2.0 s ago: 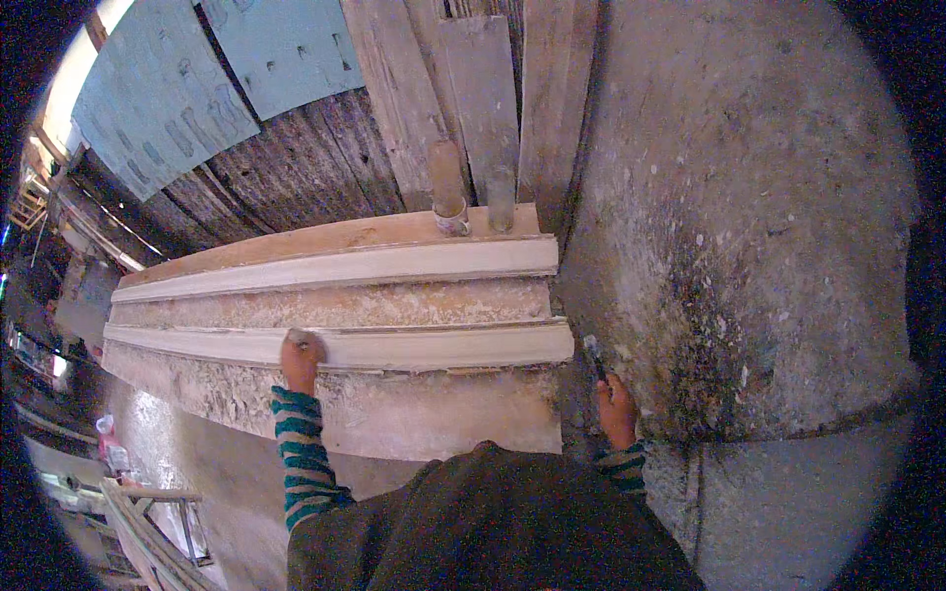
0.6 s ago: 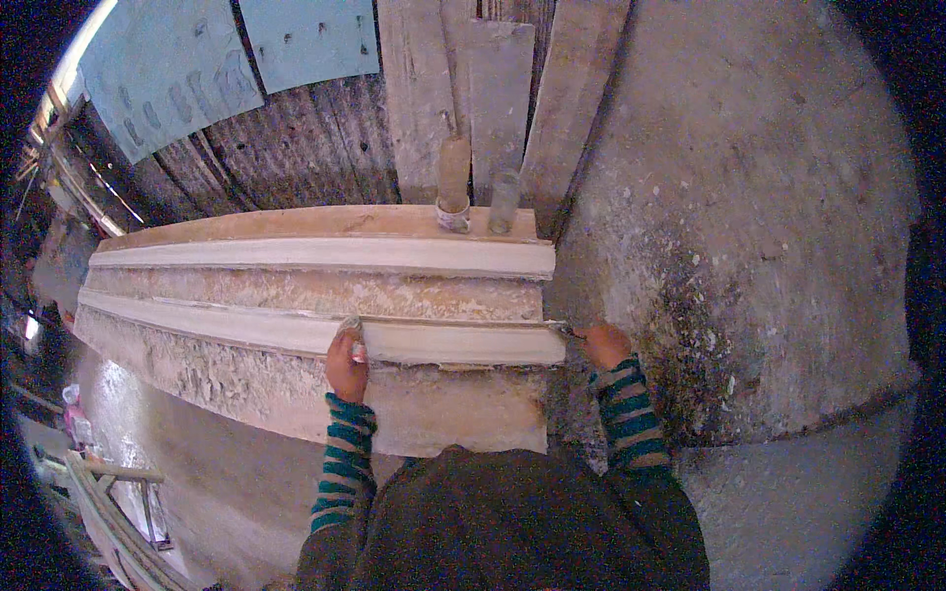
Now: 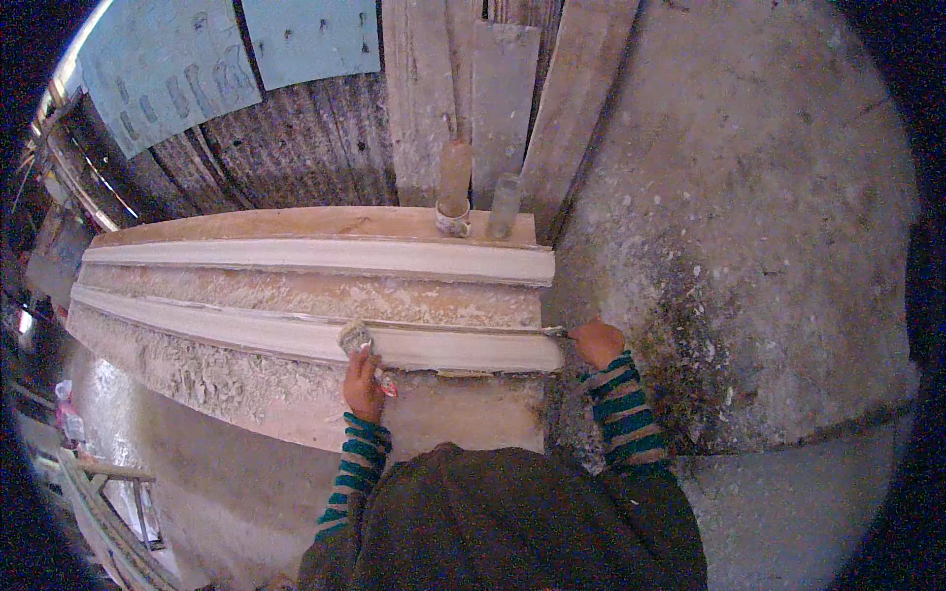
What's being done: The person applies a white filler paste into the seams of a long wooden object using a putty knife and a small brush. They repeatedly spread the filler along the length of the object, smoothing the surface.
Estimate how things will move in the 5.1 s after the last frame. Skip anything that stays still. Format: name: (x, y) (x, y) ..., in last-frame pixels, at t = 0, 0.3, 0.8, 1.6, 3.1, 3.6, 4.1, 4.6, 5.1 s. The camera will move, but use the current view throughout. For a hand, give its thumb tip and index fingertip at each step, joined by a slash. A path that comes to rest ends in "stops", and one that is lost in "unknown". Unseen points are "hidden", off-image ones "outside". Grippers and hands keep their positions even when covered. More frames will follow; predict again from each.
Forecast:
right hand: (578, 342)/(579, 341) (574, 338)/(571, 335) (567, 330)/(573, 326) (572, 349)/(584, 335) (560, 340)/(566, 329) (563, 346)/(556, 322) (569, 353)/(563, 329) (585, 347)/(575, 337) (563, 336)/(556, 329)

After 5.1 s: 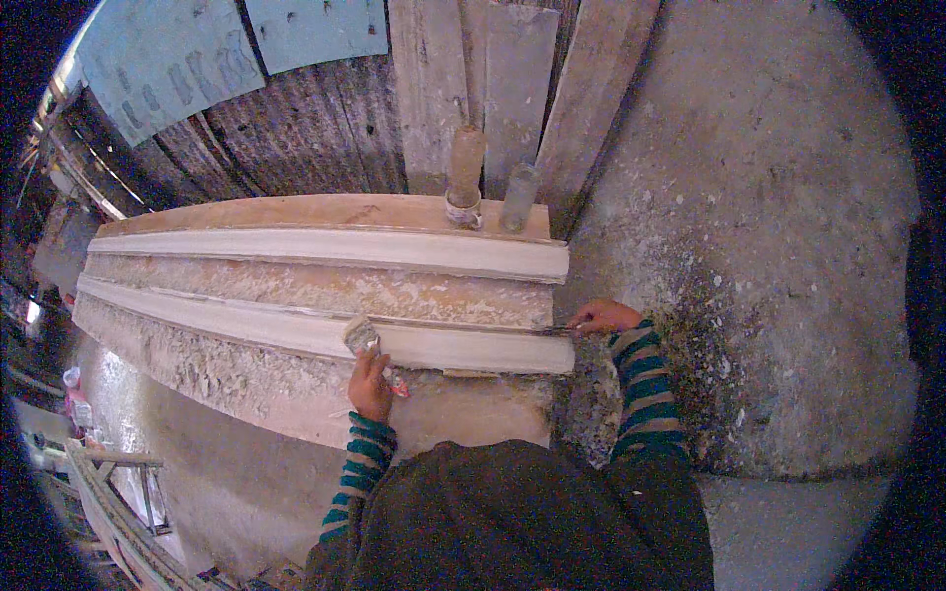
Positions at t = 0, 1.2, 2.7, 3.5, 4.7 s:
putty knife with dark handle: (565, 328) (561, 326) (548, 329) (502, 325) (411, 326)
right hand: (576, 335)/(568, 326) (576, 335)/(571, 327) (569, 329)/(562, 325) (520, 330)/(513, 325) (435, 332)/(428, 321)

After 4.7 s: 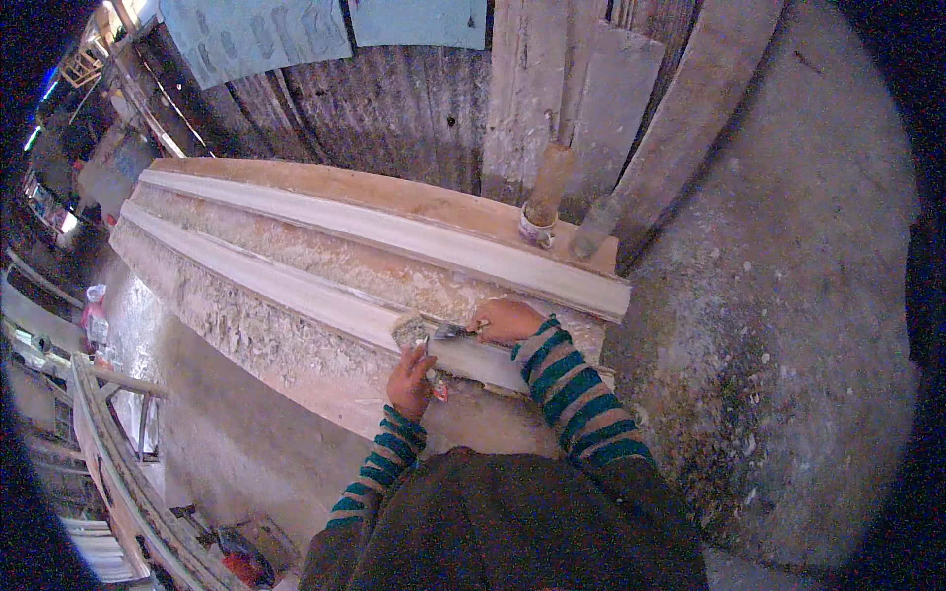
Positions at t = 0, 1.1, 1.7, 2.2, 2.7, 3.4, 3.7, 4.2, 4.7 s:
small paintbrush with red handle: (420, 353) (361, 288) (507, 335) (343, 292) (342, 316) (332, 320) (333, 305) (331, 316) (330, 321)
putty knife with dark handle: (460, 331) (615, 397) (625, 405) (562, 387) (496, 334) (403, 305) (488, 337) (437, 312) (393, 301)
left hand: (420, 377)/(431, 360) (365, 275)/(355, 281) (522, 320)/(512, 323) (346, 284)/(340, 287) (347, 309)/(344, 308) (331, 315)/(330, 323) (332, 300)/(333, 305) (331, 311)/(334, 314) (330, 317)/(332, 324)
right hand: (483, 342)/(477, 329) (610, 413)/(619, 397) (621, 420)/(633, 405) (570, 405)/(572, 387) (514, 343)/(506, 333) (419, 310)/(419, 304) (497, 346)/(498, 340) (450, 318)/(452, 315) (406, 307)/(414, 306)

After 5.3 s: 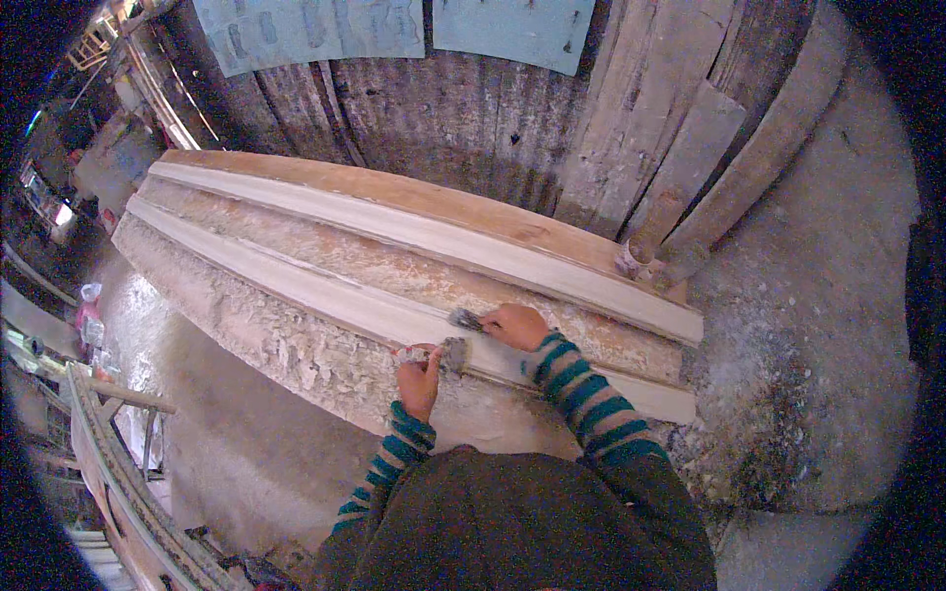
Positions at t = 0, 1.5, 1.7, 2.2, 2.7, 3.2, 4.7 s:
small paintbrush with red handle: (436, 355) (373, 346) (374, 402) (360, 425) (323, 360) (324, 349) (327, 367)
putty knife with dark handle: (473, 321) (574, 362) (550, 345) (446, 309) (550, 346) (519, 334) (411, 305)
left hand: (435, 349)/(434, 364) (367, 345)/(364, 344) (371, 399)/(366, 397) (358, 424)/(349, 417) (322, 364)/(320, 354) (321, 352)/(321, 345) (329, 373)/(324, 365)
right hand: (484, 328)/(489, 326) (585, 377)/(585, 370) (562, 355)/(562, 348) (461, 318)/(464, 310) (560, 358)/(567, 353) (529, 342)/(534, 342) (439, 322)/(436, 313)

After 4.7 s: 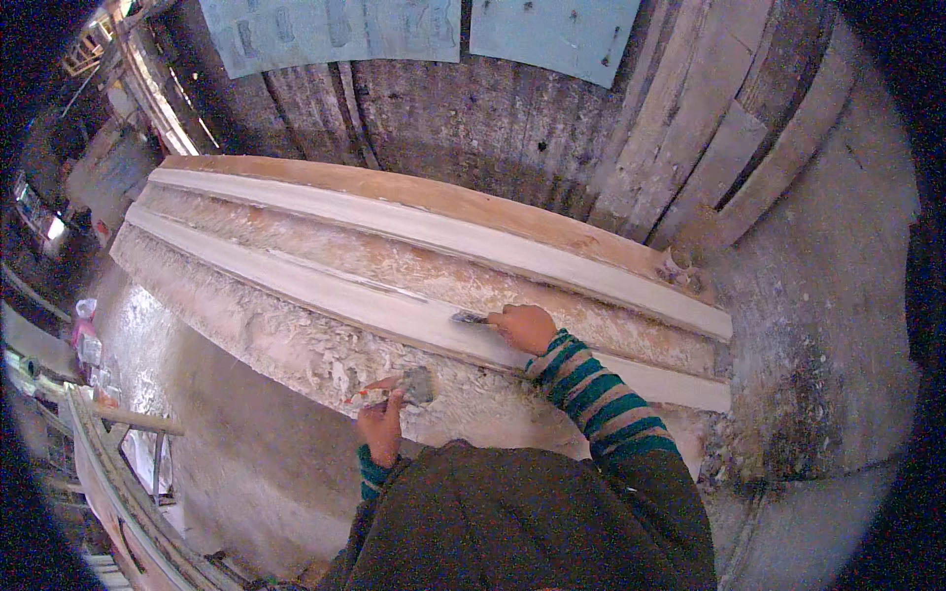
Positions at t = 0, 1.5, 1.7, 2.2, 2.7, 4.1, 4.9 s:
small paintbrush with red handle: (395, 389) (410, 373) (415, 374) stops
putty knife with dark handle: (476, 318) (453, 316) (491, 326) (463, 319) (406, 304) (520, 328) (488, 318)
left hand: (399, 394)/(391, 386) (414, 375)/(410, 371) (417, 376)/(413, 372) stops
right hand: (507, 333)/(502, 325) (481, 328)/(481, 321) (513, 334)/(513, 327) (490, 329)/(490, 324) (434, 319)/(434, 313) (533, 340)/(539, 336) (498, 329)/(506, 326)

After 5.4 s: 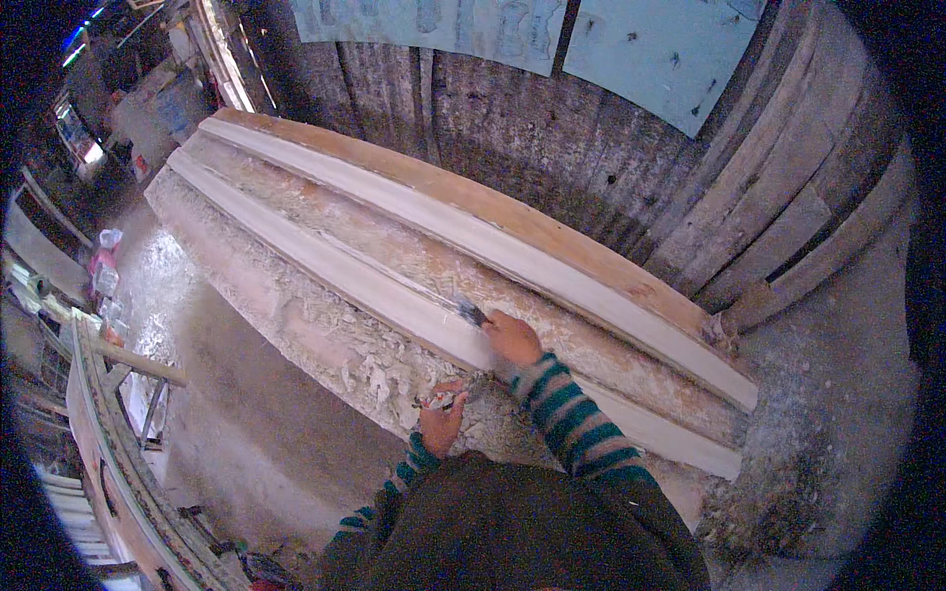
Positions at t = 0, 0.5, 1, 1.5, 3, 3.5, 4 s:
putty knife with dark handle: (471, 312) (495, 326) (550, 356) (600, 385) (546, 353) (459, 306) (432, 292)
right hand: (487, 326)/(492, 323) (505, 338)/(511, 336) (563, 371)/(567, 369) (618, 406)/(609, 389) (563, 362)/(552, 353) (479, 317)/(466, 312) (452, 301)/(448, 297)

